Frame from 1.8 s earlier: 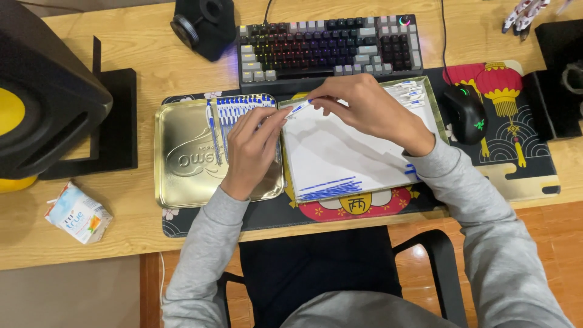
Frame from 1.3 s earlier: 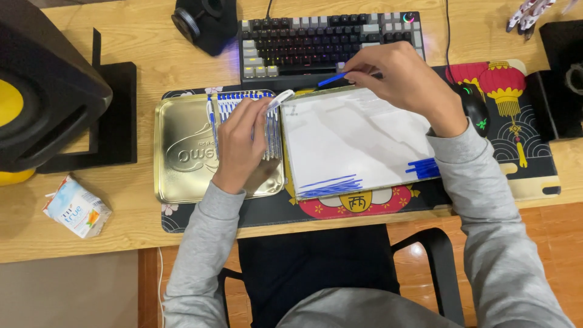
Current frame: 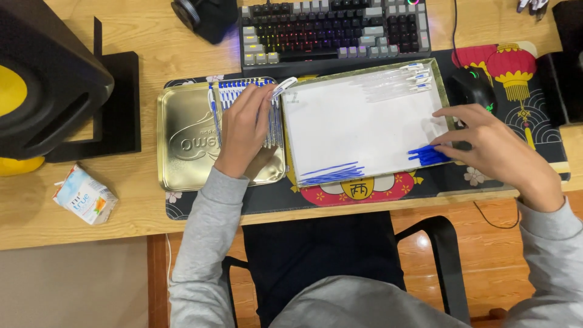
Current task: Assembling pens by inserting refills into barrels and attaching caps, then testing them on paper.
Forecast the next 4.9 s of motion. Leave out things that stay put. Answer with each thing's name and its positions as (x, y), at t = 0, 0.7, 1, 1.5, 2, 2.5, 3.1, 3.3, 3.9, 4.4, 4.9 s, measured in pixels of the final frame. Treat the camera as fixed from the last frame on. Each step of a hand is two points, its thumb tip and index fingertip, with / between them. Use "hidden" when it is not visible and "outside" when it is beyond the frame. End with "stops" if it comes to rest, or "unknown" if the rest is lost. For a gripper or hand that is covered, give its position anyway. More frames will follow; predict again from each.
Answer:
clear pen barrel with white clip: (273, 93) (273, 96) (272, 99) (274, 101) (271, 101) (271, 100) (270, 102) (279, 105) (299, 123) (291, 119) (288, 114)
thin blue ink refill: hidden hidden hidden hidden hidden hidden hidden hidden hidden (318, 117) (327, 104)
left hand: (268, 96)/(276, 87) (268, 97)/(276, 88) (268, 100)/(276, 91) (270, 100)/(277, 92) (269, 101)/(275, 93) (274, 102)/(275, 91) (274, 103)/(277, 96) (279, 106)/(282, 100) (293, 127)/(300, 127) (283, 122)/(318, 109) (281, 119)/(313, 107)
right hand: (441, 152)/(434, 143) (432, 155)/(424, 141) (417, 159)/(407, 142) (407, 132)/(404, 118) (391, 81)/(392, 50) (390, 78)/(392, 49) (392, 75)/(393, 52) (375, 82)/(372, 60) (315, 128)/(311, 120) (326, 122)/(320, 118) (350, 107)/(340, 102)

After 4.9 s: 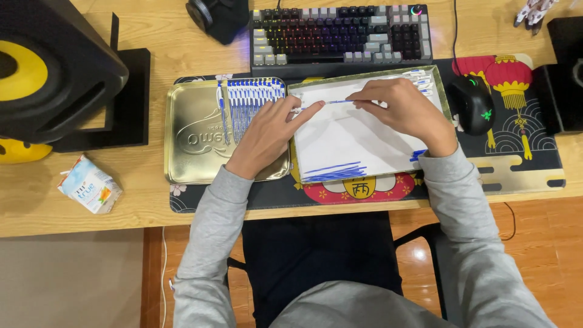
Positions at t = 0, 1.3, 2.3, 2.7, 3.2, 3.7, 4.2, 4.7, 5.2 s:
clear pen barrel with white clip: (297, 110) (295, 114) (297, 115) (296, 116) (297, 116) (298, 118) (305, 132) (282, 111) (280, 102)
thin blue ink refill: (335, 102) (335, 133) (333, 164) (334, 164) stops
left hand: (290, 115)/(322, 103) (295, 115)/(299, 109) (294, 119)/(300, 111) (294, 119)/(300, 111) (294, 119)/(300, 111) (295, 121)/(301, 113) (308, 132)/(311, 132) (290, 114)/(292, 88) (271, 101)/(282, 81)
right hand: (357, 105)/(348, 101) (335, 137)/(332, 132) (323, 179)/(321, 179) (323, 181)/(316, 179) (324, 180)/(319, 176) (325, 179)/(322, 175) (315, 139)/(307, 126) (310, 104)/(308, 101) (305, 96)/(309, 98)

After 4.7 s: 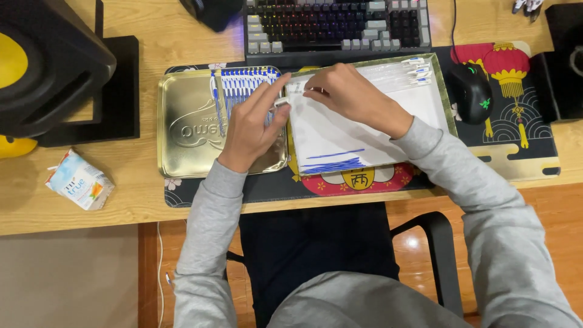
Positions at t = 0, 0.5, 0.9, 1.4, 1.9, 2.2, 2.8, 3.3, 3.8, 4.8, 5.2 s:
clear pen barrel with white clip: (281, 101) (278, 91) (292, 105) (342, 117) (407, 136) (408, 132) (408, 67) (407, 67) hidden hidden hidden
left hand: (289, 104)/(290, 77) (268, 90)/(280, 70) (286, 100)/(287, 65) (300, 101)/(310, 68) (301, 107)/(311, 84) (299, 107)/(311, 90) (290, 107)/(305, 95) (286, 106)/(300, 93) (249, 91)/(255, 79) (219, 97)/(214, 93) (220, 101)/(213, 102)
right hand: (308, 94)/(306, 91) (303, 86)/(306, 88) (305, 108)/(297, 96) (367, 116)/(365, 113) (441, 140)/(431, 129) (442, 134)/(432, 124) (428, 71)/(426, 60) (417, 61)/(417, 50) (395, 57)/(396, 50) stops

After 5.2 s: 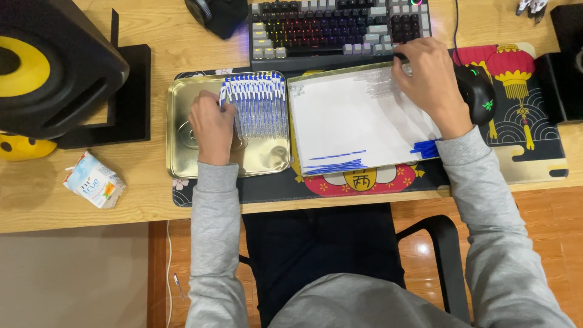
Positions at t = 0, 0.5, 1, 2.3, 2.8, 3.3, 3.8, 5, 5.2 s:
clear pen barrel with white clip: (222, 106) (241, 83) (272, 92) (282, 95) (270, 97) (255, 81) (267, 71) (280, 88) (284, 92)
blue pen plunger: (224, 85) (245, 57) (300, 72) (310, 80) (313, 95) (332, 92) (413, 118) (428, 140) hidden
left hand: (226, 106)/(219, 107) (243, 85)/(239, 80) (287, 98)/(293, 81) (293, 104)/(299, 88) (280, 103)/(291, 96) (260, 94)/(271, 86) (268, 96)/(277, 87) (278, 103)/(284, 93) (280, 106)/(284, 97)
right hand: (396, 60)/(396, 50) (369, 74)/(364, 73) (290, 132)/(300, 137) (311, 82)/(300, 76) (324, 96)/(320, 94) (343, 96)/(342, 92) (447, 116)/(430, 115) (432, 155)/(431, 131) (413, 128)/(423, 103)

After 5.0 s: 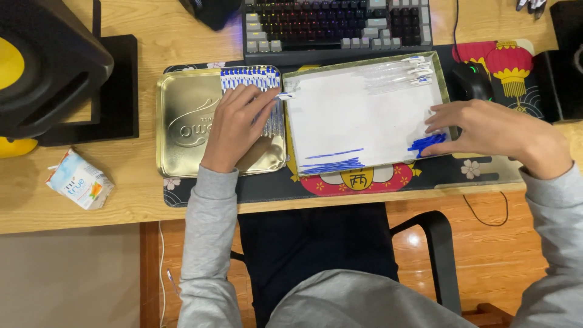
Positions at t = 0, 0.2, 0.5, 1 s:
clear pen barrel with white clip: (277, 97) (278, 101) (288, 106) (303, 113)
left hand: (272, 102)/(279, 91) (274, 104)/(278, 95) (284, 109)/(290, 102) (300, 122)/(306, 118)
right hand: (429, 156)/(428, 130) (410, 128)/(421, 102) (340, 103)/(338, 89) (317, 125)/(305, 115)

